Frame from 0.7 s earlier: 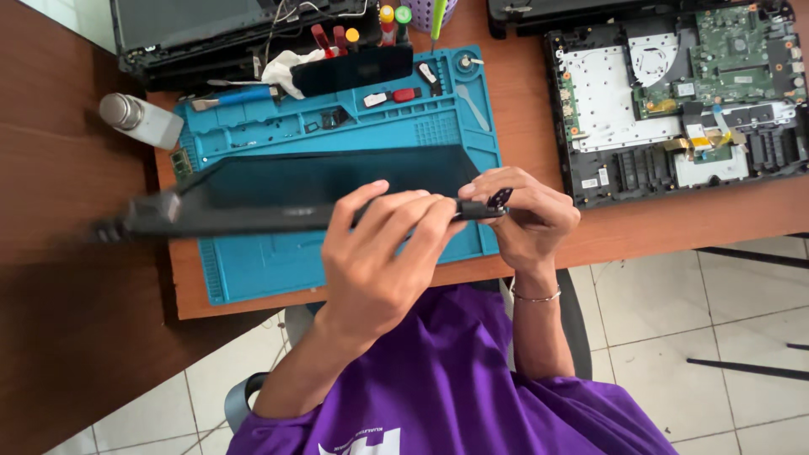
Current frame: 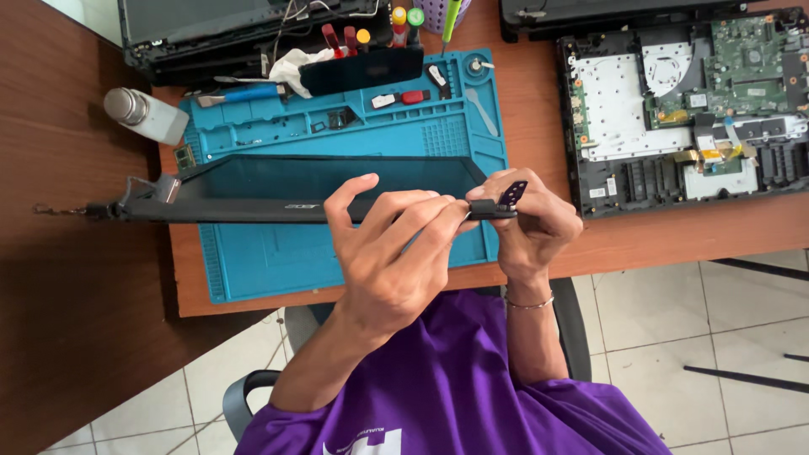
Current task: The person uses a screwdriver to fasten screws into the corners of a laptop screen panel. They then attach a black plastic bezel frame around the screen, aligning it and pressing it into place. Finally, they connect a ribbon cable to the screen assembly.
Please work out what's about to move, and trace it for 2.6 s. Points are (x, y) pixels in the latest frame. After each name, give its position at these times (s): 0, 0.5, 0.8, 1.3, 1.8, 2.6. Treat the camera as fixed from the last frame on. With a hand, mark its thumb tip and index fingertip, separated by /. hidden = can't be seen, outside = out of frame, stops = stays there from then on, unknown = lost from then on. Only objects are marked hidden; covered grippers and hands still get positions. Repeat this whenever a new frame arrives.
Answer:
left hand: (462, 214)/(460, 209) (482, 220)/(467, 185) (487, 221)/(482, 186) (482, 224)/(474, 183) (456, 213)/(454, 196) (464, 205)/(469, 193)
right hand: (485, 208)/(493, 205) (497, 213)/(516, 200) (494, 213)/(512, 204) (499, 216)/(515, 202) (512, 196)/(526, 193) (515, 195)/(529, 190)

